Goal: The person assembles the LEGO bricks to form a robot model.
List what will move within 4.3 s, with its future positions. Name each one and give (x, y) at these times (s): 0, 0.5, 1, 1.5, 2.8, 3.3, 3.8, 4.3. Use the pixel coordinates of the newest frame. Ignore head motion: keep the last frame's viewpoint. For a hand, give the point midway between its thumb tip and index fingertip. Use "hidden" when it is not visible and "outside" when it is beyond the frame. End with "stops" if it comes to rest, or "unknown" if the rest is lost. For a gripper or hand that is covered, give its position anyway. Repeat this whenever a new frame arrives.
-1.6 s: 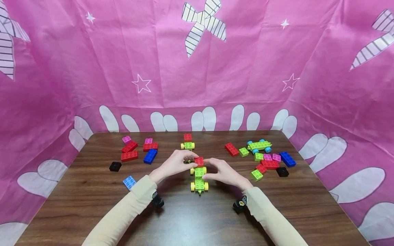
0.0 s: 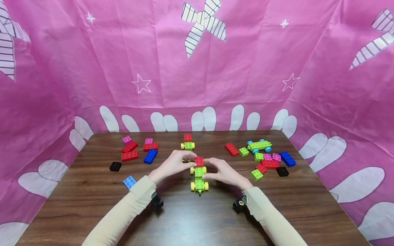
green LEGO car with yellow wheels and red top brick: (199, 176) (199, 175) (199, 175) (200, 175) (202, 175) (203, 174) (207, 171) (209, 170)
left hand: (200, 163) (200, 162) (200, 162) (200, 163) (203, 162) (205, 161) (209, 159) (212, 157)
right hand: (205, 171) (204, 171) (205, 171) (205, 171) (217, 170) (240, 164) (258, 163) (273, 164)

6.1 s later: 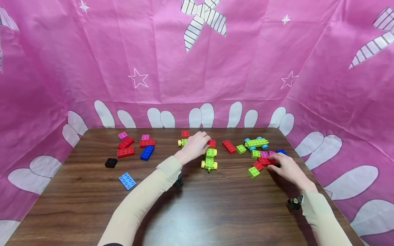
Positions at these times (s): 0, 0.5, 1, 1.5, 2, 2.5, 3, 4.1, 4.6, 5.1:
light blue flat LEGO plate: (127, 180) (127, 180) (127, 180) (127, 180) (128, 180) (129, 180) (129, 180) (129, 181) (130, 181) (137, 182)
left hand: (213, 144) (211, 141) (188, 152) (145, 172) (127, 183) (130, 182) (130, 182) (130, 182) (132, 183) (135, 184)

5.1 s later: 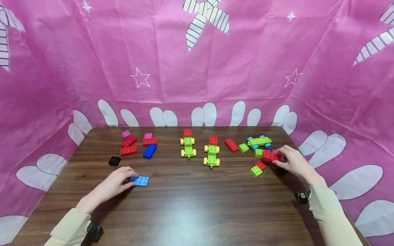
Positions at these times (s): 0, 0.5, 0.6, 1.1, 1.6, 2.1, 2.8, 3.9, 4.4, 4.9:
light blue flat LEGO plate: (140, 180) (147, 179) (147, 180) (154, 179) (160, 178) (165, 179) (176, 180) (188, 181) stops
red 2x4 LEGO brick: (272, 156) (267, 156) (266, 156) (256, 157) (247, 159) (239, 161) (233, 162) (216, 176) (211, 178) (208, 177)
left hand: (138, 183) (146, 182) (145, 182) (150, 183) (157, 182) (161, 183) (173, 184) (186, 185) (186, 185) (189, 183)
right hand: (281, 160) (276, 159) (274, 159) (264, 161) (255, 164) (247, 166) (241, 166) (223, 179) (218, 181) (215, 181)

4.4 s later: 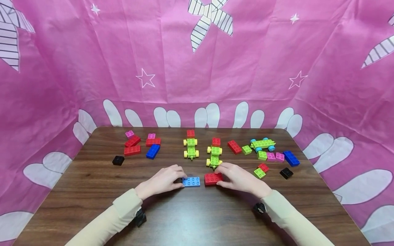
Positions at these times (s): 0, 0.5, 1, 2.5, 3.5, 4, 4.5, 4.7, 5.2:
red 2x4 LEGO brick: (214, 179) (211, 178) (209, 178) stops
right hand: (220, 182) (217, 182) (215, 182) (209, 182) stops

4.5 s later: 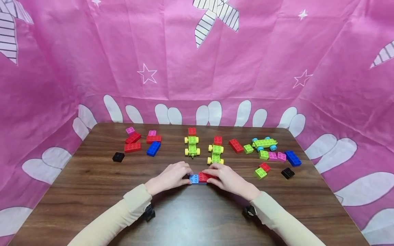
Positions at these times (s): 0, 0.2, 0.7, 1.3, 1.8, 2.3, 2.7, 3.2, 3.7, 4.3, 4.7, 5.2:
left hand: (196, 182) (196, 182) (195, 182) (196, 182) (196, 182) (184, 169) (154, 150) (139, 148) stops
right hand: (208, 180) (208, 180) (210, 180) (214, 181) stops

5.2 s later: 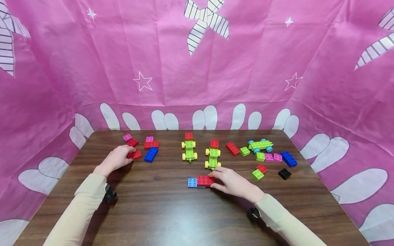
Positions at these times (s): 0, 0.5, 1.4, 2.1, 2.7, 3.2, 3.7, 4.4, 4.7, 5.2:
red 2x4 LEGO brick: (134, 156) (132, 153) (150, 158) (167, 167) (178, 176) (182, 179) (185, 180) stops
left hand: (135, 157) (132, 153) (152, 161) (171, 170) (182, 178) (187, 181) (191, 182) (192, 183) stops

